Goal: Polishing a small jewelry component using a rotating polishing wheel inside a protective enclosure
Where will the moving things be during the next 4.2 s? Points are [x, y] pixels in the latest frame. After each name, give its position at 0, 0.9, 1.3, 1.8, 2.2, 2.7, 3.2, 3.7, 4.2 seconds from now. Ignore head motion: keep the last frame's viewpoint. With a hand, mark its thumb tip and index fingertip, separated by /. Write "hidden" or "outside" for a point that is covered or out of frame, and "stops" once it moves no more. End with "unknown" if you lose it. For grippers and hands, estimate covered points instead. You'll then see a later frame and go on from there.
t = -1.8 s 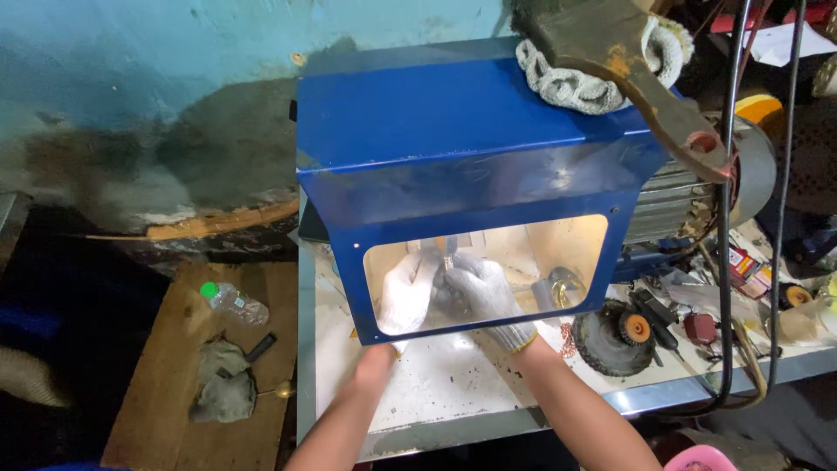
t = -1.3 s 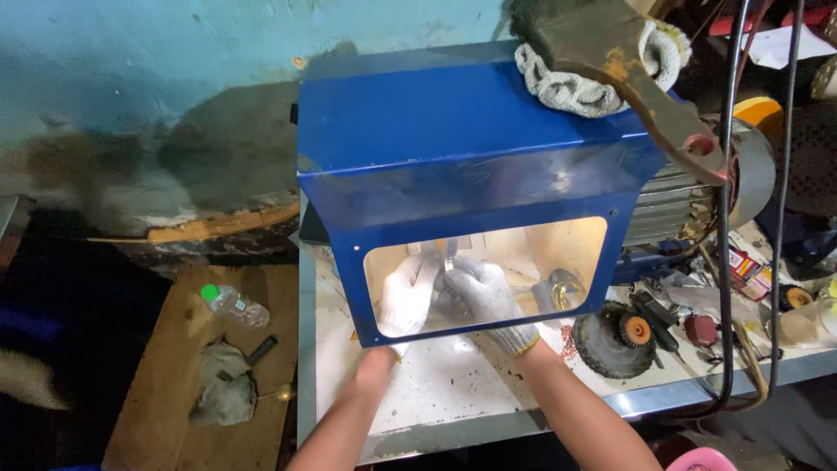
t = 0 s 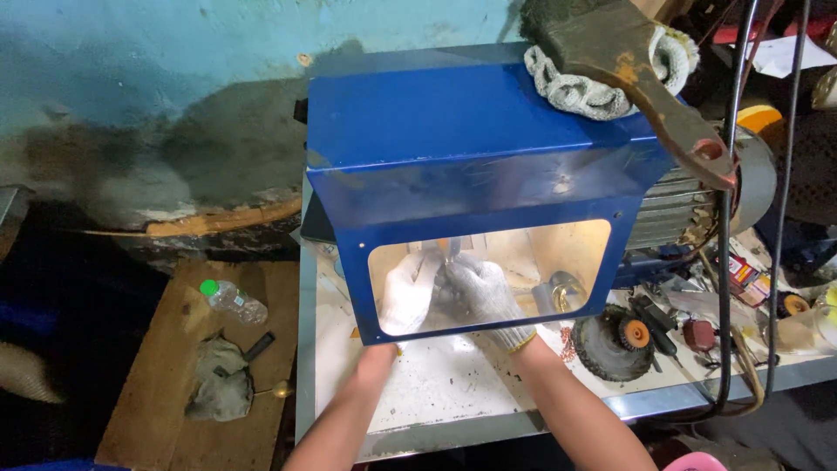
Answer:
left hand: [439, 252]/[442, 258] [430, 261]/[431, 265] [436, 269]/[430, 264] [445, 259]/[439, 253] stops

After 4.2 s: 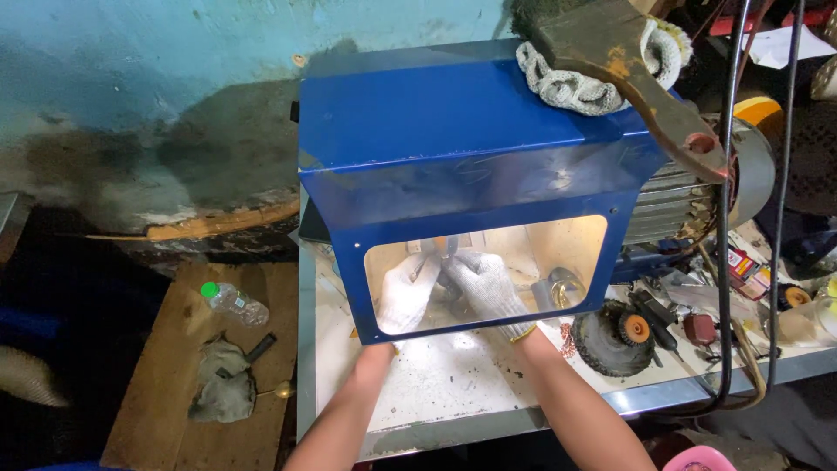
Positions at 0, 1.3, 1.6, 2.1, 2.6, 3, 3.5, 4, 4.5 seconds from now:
silver chain bracelet: [446, 264] [448, 262] [450, 261] [451, 260] [451, 258] [449, 263] [444, 279] [466, 369] [458, 419]
left hand: [444, 258]/[445, 256] [445, 260]/[444, 258] [448, 261]/[446, 261] [448, 257]/[444, 258] [453, 261]/[448, 263] [445, 259]/[443, 266] [439, 280]/[430, 282] [427, 343]/[467, 340] [420, 413]/[429, 387]
right hand: [445, 264]/[442, 270] [448, 263]/[446, 278] [449, 261]/[443, 268] [451, 263]/[445, 266] [449, 263]/[445, 267] [445, 264]/[442, 268] [444, 282]/[440, 285] [491, 402]/[488, 423] [523, 449]/[520, 460]

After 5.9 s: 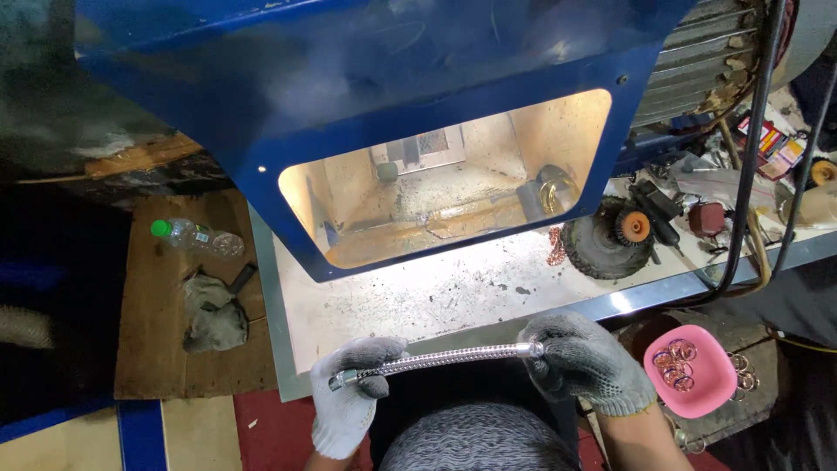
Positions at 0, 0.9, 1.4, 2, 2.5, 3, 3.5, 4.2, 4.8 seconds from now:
silver chain bracelet: [438, 357] [432, 346] [453, 361] [460, 379] [446, 335] [432, 344] [435, 357] [433, 360] [421, 347]
left hand: [383, 386]/[390, 351] [386, 373]/[380, 343] [404, 385]/[392, 358] [385, 409]/[384, 379] [381, 375]/[373, 344] [345, 394]/[335, 366] [353, 395]/[347, 368] [353, 403]/[345, 371] [355, 393]/[350, 362]
right hand: [539, 350]/[524, 359] [525, 337]/[523, 352] [545, 347]/[554, 371] [564, 370]/[567, 392] [546, 315]/[547, 338] [551, 328]/[548, 343] [552, 333]/[565, 367] [540, 347]/[547, 368] [528, 323]/[521, 330]

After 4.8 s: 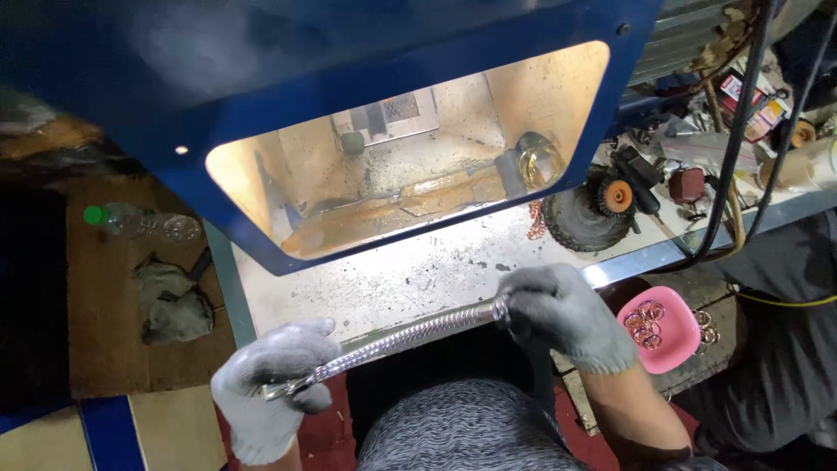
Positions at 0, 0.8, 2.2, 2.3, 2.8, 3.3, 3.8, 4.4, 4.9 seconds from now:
silver chain bracelet: [396, 339] [348, 272] hidden hidden hidden [380, 144] [389, 140] [383, 143] [379, 146]
left hand: [323, 400]/[318, 361] [331, 298]/[318, 285] [365, 127]/[361, 126] [368, 127]/[364, 128] [377, 121]/[376, 129] [362, 122]/[350, 122] [378, 130]/[375, 132] [381, 147]/[375, 146] [377, 135]/[377, 142]
right hand: [509, 306]/[502, 313] [420, 229]/[426, 244] [386, 142]/[399, 142] [387, 139]/[401, 141] [383, 127]/[394, 130] [382, 153]/[388, 168] [395, 136]/[402, 135] [393, 143]/[395, 153] [376, 139]/[384, 130]

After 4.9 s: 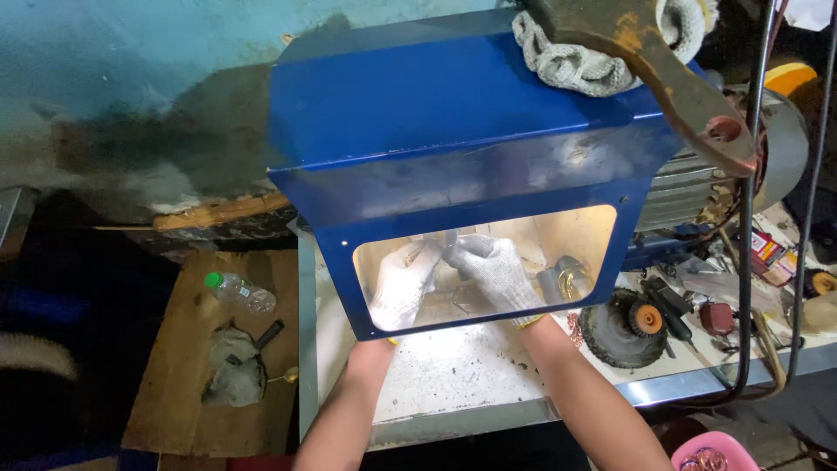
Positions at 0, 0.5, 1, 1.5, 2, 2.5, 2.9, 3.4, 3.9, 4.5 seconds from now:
silver chain bracelet: [441, 254] [435, 247] [437, 255] [437, 266] [443, 258] [441, 250] [404, 338] [436, 255] [418, 335] [416, 342]
left hand: [441, 246]/[440, 251] [438, 247]/[435, 243] [406, 267]/[425, 265] [405, 270]/[416, 262] [452, 266]/[441, 262] [454, 242]/[445, 243] [434, 240]/[435, 236] [438, 260]/[438, 263] [443, 253]/[445, 262] [442, 263]/[445, 271]
right hand: [439, 249]/[445, 242] [444, 249]/[444, 249] [438, 264]/[439, 254] [436, 277]/[435, 270] [452, 256]/[449, 254] [452, 243]/[451, 237] [445, 243]/[448, 240] [444, 257]/[446, 256] [449, 247]/[453, 242] [438, 261]/[442, 252]

